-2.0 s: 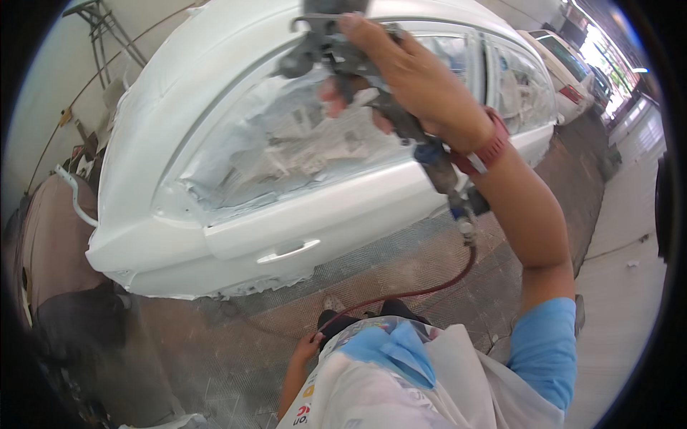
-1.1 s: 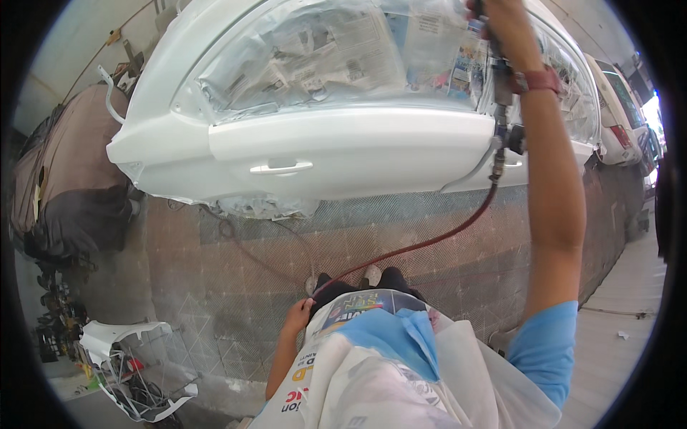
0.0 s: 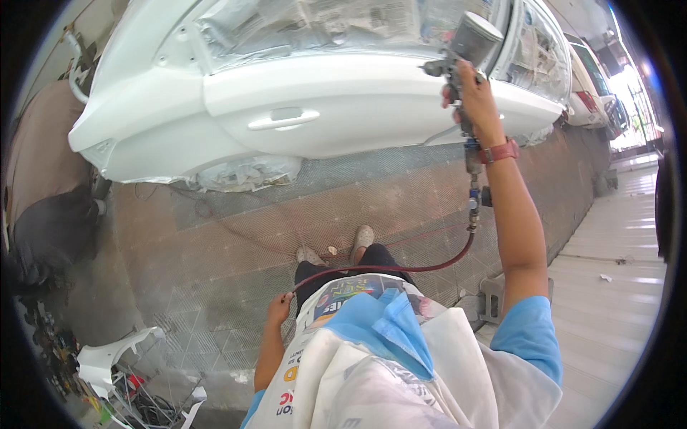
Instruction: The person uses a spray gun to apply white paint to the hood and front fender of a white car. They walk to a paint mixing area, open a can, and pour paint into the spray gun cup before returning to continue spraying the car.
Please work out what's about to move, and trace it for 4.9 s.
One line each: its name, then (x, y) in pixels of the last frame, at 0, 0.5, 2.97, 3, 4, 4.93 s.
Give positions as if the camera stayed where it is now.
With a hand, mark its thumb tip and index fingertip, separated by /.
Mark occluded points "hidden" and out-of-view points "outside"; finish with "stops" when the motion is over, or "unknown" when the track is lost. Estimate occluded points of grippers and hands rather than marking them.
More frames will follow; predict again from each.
metal spray gun with paint cup: (459, 64) (536, 118) (304, 187) (310, 185) (410, 175) (446, 168)
red air hose: (392, 269) (412, 240) (303, 303) (308, 303) (322, 270) (355, 249)
left hand: (290, 294)/(289, 296) (306, 277)/(305, 282) (272, 267)/(255, 237) (272, 267)/(255, 237) (286, 351)/(287, 357) (307, 327)/(305, 329)
right hand: (460, 61)/(446, 72) (535, 113)/(526, 115) (304, 191)/(297, 175) (310, 191)/(303, 175) (404, 183)/(407, 172) (441, 172)/(439, 169)

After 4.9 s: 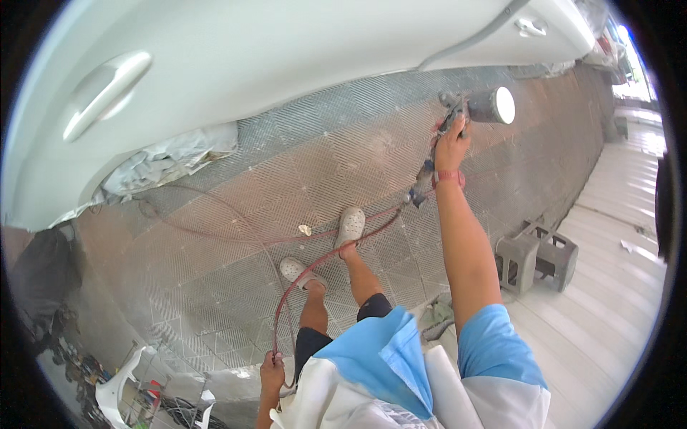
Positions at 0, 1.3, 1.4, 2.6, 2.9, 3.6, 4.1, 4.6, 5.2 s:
metal spray gun with paint cup: (465, 108) (427, 118) (420, 120) (111, 244) (112, 245) (66, 265) (43, 261) (47, 283) (22, 284)
red air hose: (317, 263) (298, 236) (292, 240) (172, 348) (170, 352) (116, 350) (100, 336) (97, 320) (91, 332)
left hand: (278, 355)/(277, 356) (286, 362)/(283, 361) (283, 365)/(281, 364) (222, 392)/(226, 389) (213, 391)/(218, 389) (161, 380)/(166, 378) (147, 367)/(152, 365) (131, 346)/(136, 346) (137, 356)/(142, 356)
right hand: (457, 116)/(452, 109) (424, 113)/(425, 110) (416, 116)/(418, 113) (113, 259)/(108, 236) (113, 263)/(112, 247) (69, 280)/(65, 262) (46, 274)/(45, 255) (43, 283)/(57, 261) (26, 296)/(23, 277)

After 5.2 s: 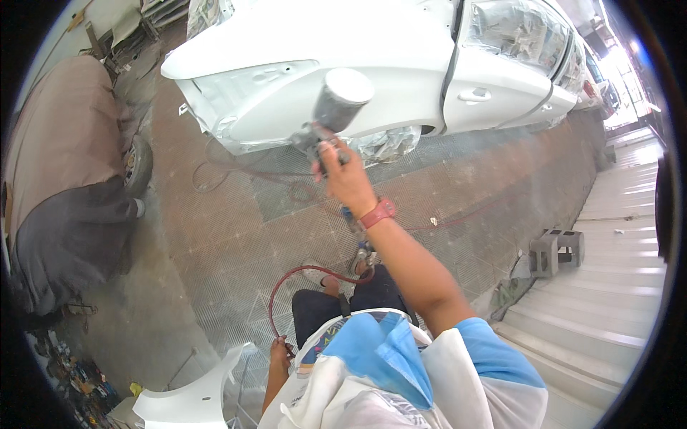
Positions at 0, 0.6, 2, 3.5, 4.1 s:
metal spray gun with paint cup: (325, 131) (492, 87) outside outside outside
red air hose: (295, 270) (343, 239) (338, 210) (386, 190) (467, 150)
left hand: (281, 336)/(286, 336) (284, 304)/(288, 303) (256, 260)/(258, 258) (264, 228)/(266, 228) (299, 224)/(298, 224)
right hand: (321, 147)/(314, 130) (486, 85)/(474, 86) outside/(393, 1) outside outside

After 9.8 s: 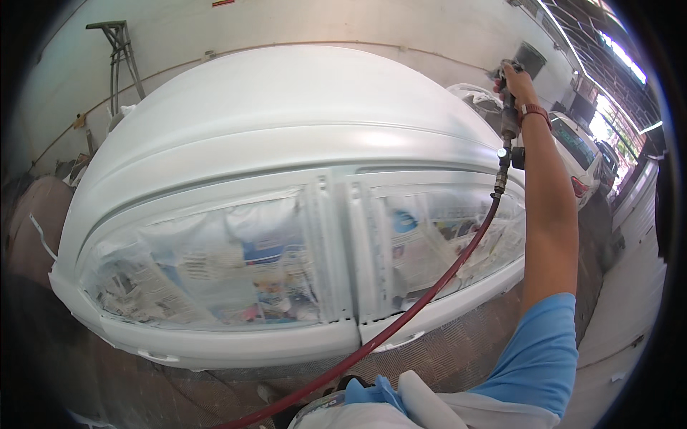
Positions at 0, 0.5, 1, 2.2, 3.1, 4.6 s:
metal spray gun with paint cup: (514, 73) (533, 106) (152, 52) (563, 139) (597, 246) (521, 283)
red air hose: (399, 324) (448, 358) (189, 409) outside (472, 376) (517, 345)
right hand: (502, 61)/(500, 72) (519, 101)/(519, 112) (132, 66)/(149, 70) (553, 128)/(545, 136) (593, 242)/(585, 243) (523, 283)/(516, 282)

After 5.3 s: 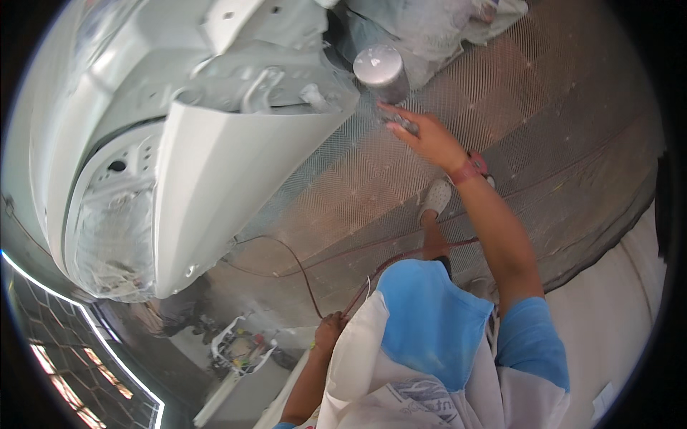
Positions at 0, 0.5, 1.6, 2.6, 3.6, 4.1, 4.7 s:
metal spray gun with paint cup: (392, 102) (336, 80) (246, 339) (262, 373) (475, 428) (579, 392) hidden
red air hose: (392, 260) (339, 330) (303, 373) (264, 347) (381, 345) (524, 307) (630, 237)
left hand: (348, 320)/(342, 317) (362, 320)/(358, 318) (344, 383)/(346, 383) (291, 347)/(294, 345) (326, 304)/(326, 300) (434, 278)/(424, 267) (550, 271)/(538, 266)
right hand: (390, 127)/(379, 106) (362, 149)/(326, 71) (247, 344)/(240, 331) (256, 371)/(263, 370) outside/(485, 425) (582, 395)/(584, 389) unknown

